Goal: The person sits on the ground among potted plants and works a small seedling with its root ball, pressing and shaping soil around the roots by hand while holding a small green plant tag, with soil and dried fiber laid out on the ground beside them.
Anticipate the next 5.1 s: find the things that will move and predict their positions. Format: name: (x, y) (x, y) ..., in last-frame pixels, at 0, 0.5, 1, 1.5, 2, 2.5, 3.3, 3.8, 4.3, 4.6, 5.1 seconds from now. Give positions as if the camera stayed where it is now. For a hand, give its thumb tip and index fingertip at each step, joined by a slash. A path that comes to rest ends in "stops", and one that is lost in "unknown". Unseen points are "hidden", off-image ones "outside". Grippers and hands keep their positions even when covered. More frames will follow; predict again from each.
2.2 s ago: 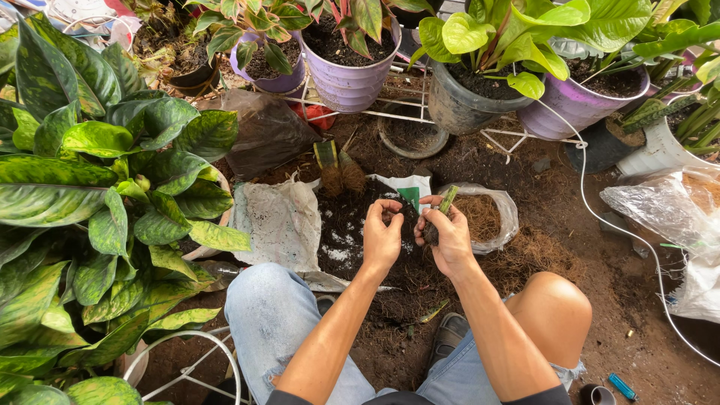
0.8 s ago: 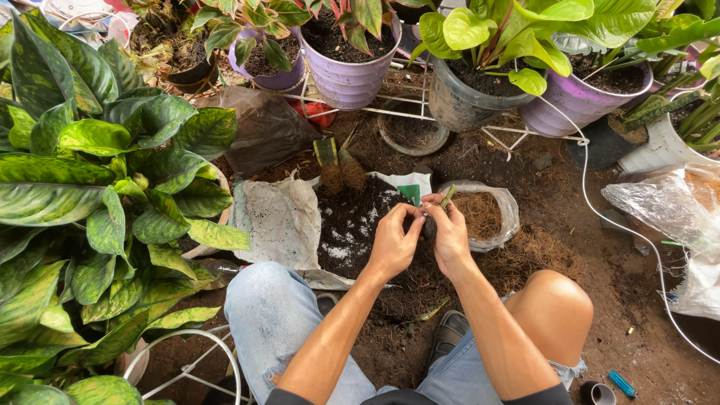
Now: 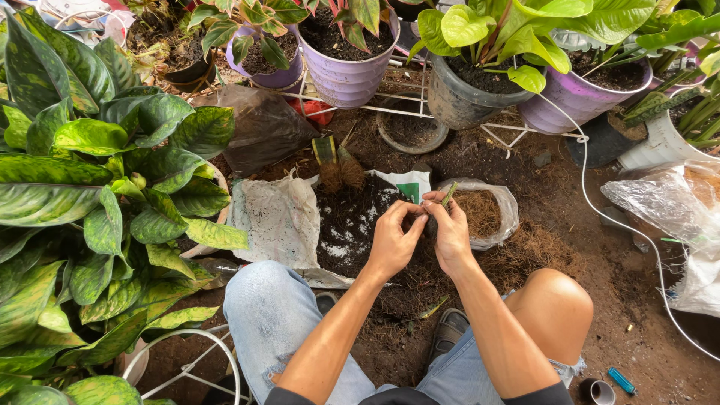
left hand: (425, 217)/(421, 213) (423, 216)/(420, 217) (420, 213)/(419, 215) (407, 205)/(405, 208) (425, 216)/(424, 210) (423, 215)/(420, 215) (429, 218)/(423, 217) (416, 209)/(416, 211) (426, 215)/(422, 217) (424, 216)/(421, 218) (421, 215)/(416, 222)

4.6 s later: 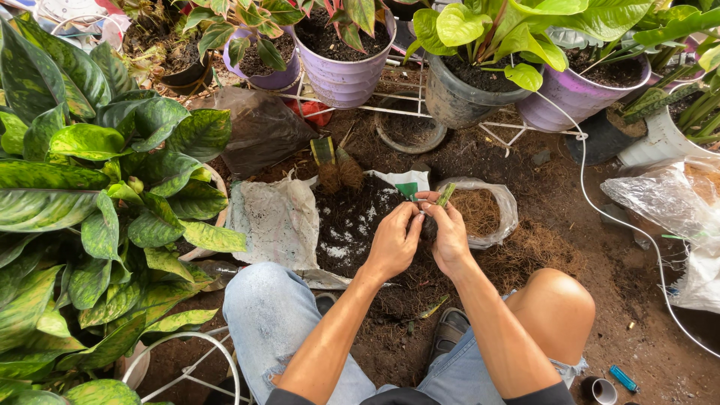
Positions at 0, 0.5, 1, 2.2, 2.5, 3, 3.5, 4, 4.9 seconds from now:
left hand: (422, 216)/(419, 219) (419, 215)/(414, 222) (386, 196)/(387, 207) (403, 203)/(402, 212) stops
right hand: (428, 207)/(420, 197) (423, 211)/(416, 197) (428, 205)/(427, 194) (414, 213)/(415, 189) (425, 208)/(414, 189) (427, 209)/(420, 198) (426, 207)/(423, 201) (422, 210)/(424, 203) (425, 226)/(414, 186)

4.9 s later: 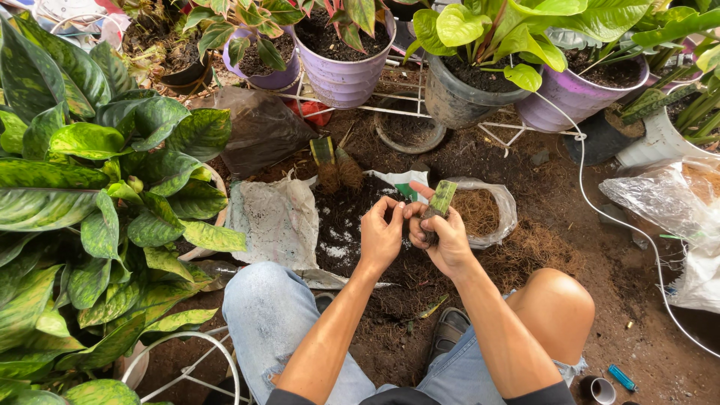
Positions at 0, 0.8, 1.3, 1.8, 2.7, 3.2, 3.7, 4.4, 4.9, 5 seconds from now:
left hand: (402, 202)/(402, 213) (403, 202)/(403, 212) (403, 203)/(403, 214) (403, 202)/(403, 214) (405, 204)/(404, 214) (405, 204)/(405, 214) (406, 206)/(409, 211) (418, 212)/(417, 218) (413, 208)/(411, 215) (410, 205)/(407, 212)
right hand: (425, 225)/(414, 186) (426, 216)/(430, 188) (421, 225)/(429, 187) (426, 218)/(423, 189) (427, 221)/(426, 190) (427, 209)/(422, 195) (431, 209)/(427, 196) (432, 206)/(418, 190) stops

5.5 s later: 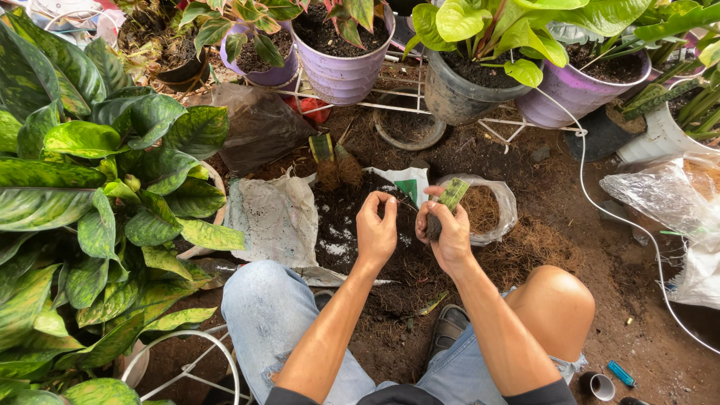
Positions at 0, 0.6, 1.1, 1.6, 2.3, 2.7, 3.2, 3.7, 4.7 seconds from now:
green leaf cutting with soil root ball: (441, 209) (441, 210) (436, 217) (443, 218) (445, 213) (446, 212) (438, 213) (428, 220) (397, 200)
left hand: (392, 196)/(393, 204) (393, 197)/(394, 206) (394, 197)/(396, 205) (395, 198)/(396, 206) (396, 199)/(398, 207) (399, 199)/(401, 207) (397, 202)/(401, 205) (396, 201)/(419, 200) (397, 198)/(407, 196)
right hand: (433, 203)/(426, 191) (423, 201)/(416, 208) (419, 205)/(419, 219) (428, 204)/(427, 227) (431, 202)/(418, 213) (429, 199)/(418, 202) (419, 204)/(406, 203) (426, 203)/(406, 194) (396, 220)/(405, 193)

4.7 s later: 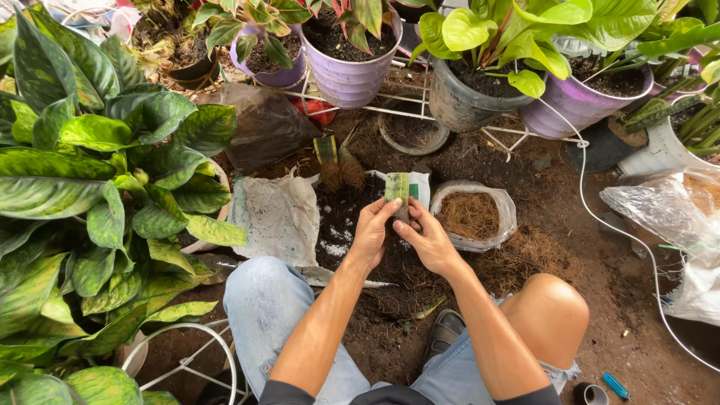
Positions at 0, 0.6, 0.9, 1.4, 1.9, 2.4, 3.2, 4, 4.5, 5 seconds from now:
green leaf cutting with soil root ball: (398, 202) (380, 209) (382, 207) (383, 206) (380, 206) (379, 206) (384, 208) stops
left hand: (398, 201)/(408, 200) (385, 193)/(390, 208) (382, 193)/(388, 210) (388, 194)/(391, 212) (378, 193)/(388, 210) (378, 190)/(386, 206) (385, 195)/(392, 212) (388, 192)/(396, 211) (386, 194)/(395, 211) (380, 198)/(392, 208)
right hand: (397, 222)/(406, 196) (382, 235)/(387, 205) (383, 239)/(388, 206) (383, 238)/(390, 211) (384, 240)/(388, 209) (382, 238)/(385, 204) (389, 240)/(391, 212) (386, 244)/(394, 214) (385, 242)/(395, 210) (390, 241)/(395, 196)

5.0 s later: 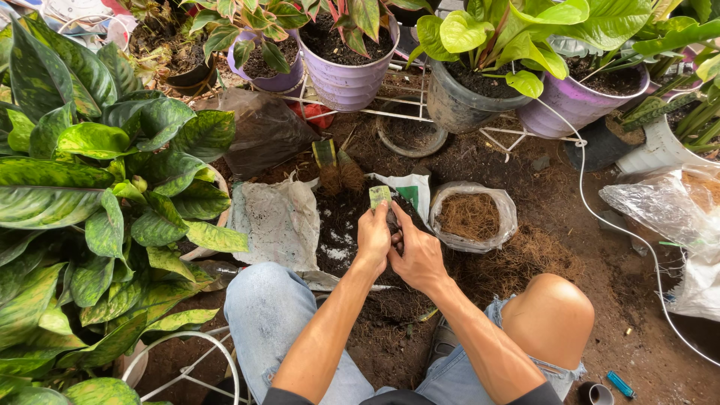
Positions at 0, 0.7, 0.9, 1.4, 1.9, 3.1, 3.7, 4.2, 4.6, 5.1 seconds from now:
right hand: (391, 244)/(396, 198) (389, 244)/(393, 200) (386, 240)/(392, 199) (386, 245)/(381, 210) (386, 249)/(379, 217) (390, 241)/(387, 206) (390, 243)/(396, 201) (390, 233)/(396, 199) (389, 236)/(396, 202) (384, 236)/(403, 198)

